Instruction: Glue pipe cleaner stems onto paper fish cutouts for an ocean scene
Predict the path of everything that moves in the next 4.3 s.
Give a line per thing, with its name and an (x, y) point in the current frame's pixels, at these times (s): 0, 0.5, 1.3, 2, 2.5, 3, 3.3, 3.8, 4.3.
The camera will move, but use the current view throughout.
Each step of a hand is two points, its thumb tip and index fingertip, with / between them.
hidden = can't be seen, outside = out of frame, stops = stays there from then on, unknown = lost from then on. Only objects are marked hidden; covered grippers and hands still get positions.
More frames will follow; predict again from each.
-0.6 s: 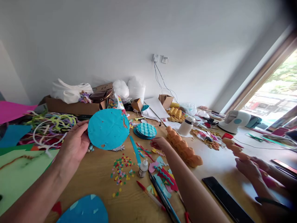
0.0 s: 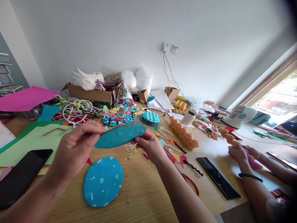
plain blue paper disc: (121, 136) (108, 161) (90, 176) (97, 172) (94, 175) (94, 179) (78, 180) (45, 206) (60, 200)
blue paper disc with pale patches: (103, 181) (103, 181) (103, 181) (103, 181) (103, 181) (103, 181) (103, 181) (106, 181) (122, 180)
left hand: (101, 136)/(101, 133) (83, 160)/(90, 149) (76, 159)/(82, 152) (79, 162)/(84, 151) (77, 161)/(84, 153) (80, 165)/(85, 157) (63, 164)/(68, 154) (32, 184)/(40, 174) (45, 181)/(55, 171)
right hand: (135, 139)/(135, 137) (129, 157)/(125, 153) (114, 161)/(114, 166) (116, 158)/(117, 161) (112, 162)/(115, 165) (112, 164)/(115, 167) (113, 165)/(111, 169) (109, 174)/(112, 160) (125, 167)/(128, 164)

